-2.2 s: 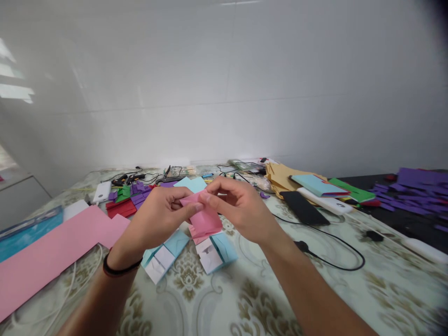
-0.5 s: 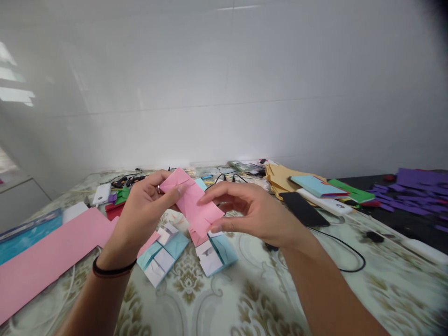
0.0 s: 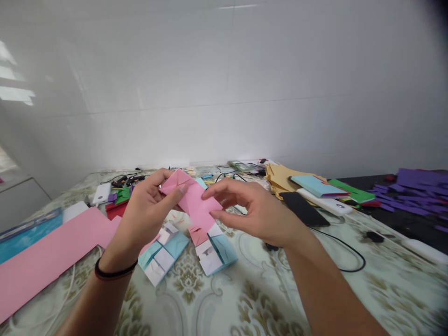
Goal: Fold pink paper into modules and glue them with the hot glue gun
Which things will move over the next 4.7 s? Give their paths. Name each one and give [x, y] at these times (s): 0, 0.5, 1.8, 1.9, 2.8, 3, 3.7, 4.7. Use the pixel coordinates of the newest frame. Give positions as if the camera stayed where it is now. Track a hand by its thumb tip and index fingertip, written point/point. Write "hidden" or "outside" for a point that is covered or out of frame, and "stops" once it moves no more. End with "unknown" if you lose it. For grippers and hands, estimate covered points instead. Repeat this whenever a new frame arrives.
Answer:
folded pink paper module: [192, 199] [193, 195] [199, 203] [197, 200] [196, 191] [196, 191] [197, 187] [198, 186]
left hand: [191, 183]/[189, 186] [194, 184]/[189, 185] [197, 202]/[196, 215] [195, 197]/[194, 210] [187, 189]/[193, 194] [189, 189]/[193, 196] [193, 186]/[196, 190] [196, 191]/[197, 189]
right hand: [210, 212]/[201, 202] [211, 205]/[202, 198] [207, 198]/[201, 184] [207, 192]/[206, 178] [206, 197]/[198, 194] [205, 197]/[204, 196] [207, 194]/[201, 188] [209, 192]/[198, 195]

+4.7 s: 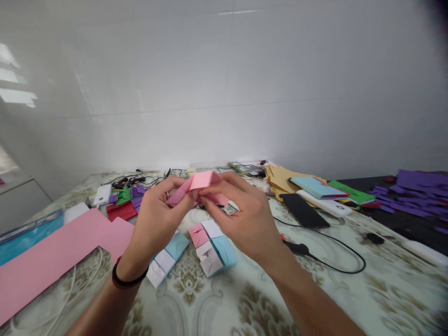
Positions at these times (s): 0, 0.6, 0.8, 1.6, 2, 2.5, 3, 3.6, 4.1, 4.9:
folded pink paper module: [199, 188] [202, 195] [204, 197] [201, 201] [199, 199] [199, 203] [199, 203] [194, 193] [195, 199] [200, 185]
left hand: [197, 193]/[198, 191] [191, 192]/[196, 186] [192, 192]/[195, 183] [176, 202]/[195, 190] [193, 191]/[195, 186] [193, 191]/[195, 193] [191, 188]/[194, 189] [198, 189]/[192, 184] [193, 189]/[183, 170] [206, 199]/[203, 197]
right hand: [210, 194]/[199, 197] [209, 193]/[205, 193] [214, 189]/[206, 184] [225, 190]/[208, 185] [206, 188]/[207, 182] [207, 192]/[207, 196] [209, 190]/[208, 193] [208, 185]/[208, 188] [209, 213]/[201, 214] [206, 197]/[215, 188]

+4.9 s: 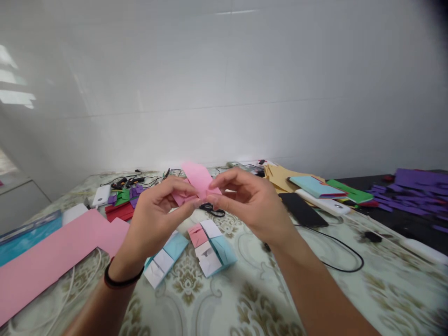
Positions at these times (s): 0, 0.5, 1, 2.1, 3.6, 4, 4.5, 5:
folded pink paper module: [197, 185] [190, 184] [192, 184] [190, 185] [197, 209] [193, 214] [201, 201] [200, 205]
left hand: [203, 198]/[200, 197] [200, 193]/[180, 170] [196, 193]/[176, 165] [202, 193]/[194, 175] [196, 195]/[199, 205] [196, 198]/[198, 207] [199, 191]/[195, 200] [203, 200]/[199, 214]
right hand: [204, 197]/[212, 188] [198, 196]/[205, 192] [202, 193]/[206, 202] [199, 193]/[205, 199] [204, 192]/[205, 197] [208, 200]/[212, 206] [201, 198]/[204, 204] [204, 197]/[209, 207]

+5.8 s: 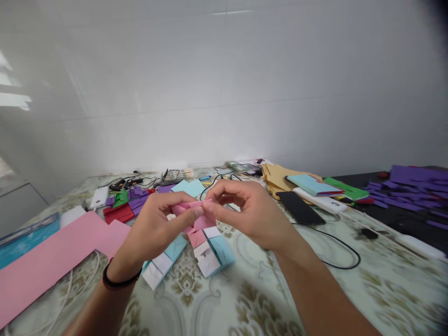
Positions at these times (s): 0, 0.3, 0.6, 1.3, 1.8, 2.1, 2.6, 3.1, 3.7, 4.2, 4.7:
folded pink paper module: [196, 214] [196, 213] [192, 206] [188, 211] [196, 214] [192, 215] [198, 198] [198, 206] [202, 208] [206, 212] [206, 214]
left hand: [203, 209]/[205, 216] [199, 202]/[203, 213] [201, 205]/[197, 190] [191, 204]/[196, 201] [200, 205]/[204, 208] [193, 202]/[196, 208] [194, 192]/[189, 193] [203, 202]/[201, 209] [203, 209]/[207, 212] [198, 205]/[200, 212] [195, 208]/[195, 213]
right hand: [202, 205]/[206, 211] [204, 201]/[207, 207] [201, 210]/[206, 216] [216, 209]/[218, 210] [207, 206]/[208, 211] [213, 205]/[214, 208] [201, 200]/[204, 207] [204, 196]/[209, 205] [203, 201]/[206, 206] [207, 209]/[209, 210] [207, 214]/[212, 216]

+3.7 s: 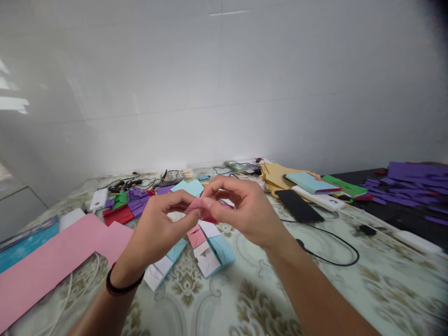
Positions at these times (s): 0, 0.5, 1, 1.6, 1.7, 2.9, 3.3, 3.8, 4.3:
folded pink paper module: [200, 208] [204, 211] [204, 214] [209, 281] [208, 290] [202, 302] [196, 301] [195, 300] [199, 310]
black hot glue gun: [300, 243] [300, 243] [300, 243] [300, 243] [300, 243] [300, 243] [300, 243] [236, 245] [224, 256]
left hand: [201, 208]/[205, 212] [195, 204]/[198, 212] [193, 208]/[193, 213] [201, 272]/[199, 271] [207, 296]/[203, 273] [198, 302]/[203, 286] [194, 283]/[194, 289] [191, 284]/[187, 297] [196, 292]/[185, 305]
right hand: [201, 201]/[203, 205] [205, 208]/[207, 209] [205, 214]/[210, 215] [205, 271]/[214, 278] [205, 281]/[211, 285] [232, 275]/[224, 260] [282, 252]/[278, 237] [284, 248]/[281, 240] [243, 270]/[249, 271]

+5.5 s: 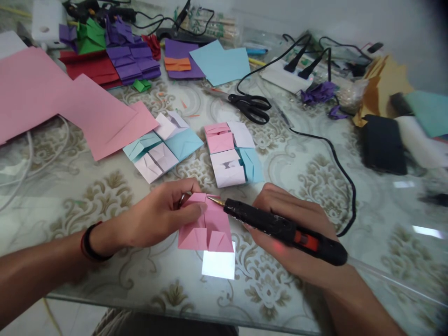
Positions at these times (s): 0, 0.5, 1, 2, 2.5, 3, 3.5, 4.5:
folded pink paper module: [206, 223] [205, 221] [202, 218] [199, 206] [201, 210] [202, 213] [202, 213] [201, 209]
black hot glue gun: [282, 231] [286, 230] [295, 228] [297, 225] [293, 230] [272, 232] [276, 233] [284, 229]
left hand: [205, 205]/[190, 214] [206, 203]/[194, 213] [205, 199]/[193, 209] [199, 187]/[188, 198] [200, 189]/[188, 204] [200, 192]/[188, 206] [201, 191]/[189, 205] [199, 189]/[189, 203]
right hand: [248, 224]/[264, 233] [251, 222]/[270, 233] [256, 219]/[278, 231] [261, 221]/[284, 231] [253, 224]/[270, 232] [244, 228]/[260, 236] [246, 228]/[264, 237] [247, 222]/[263, 230]

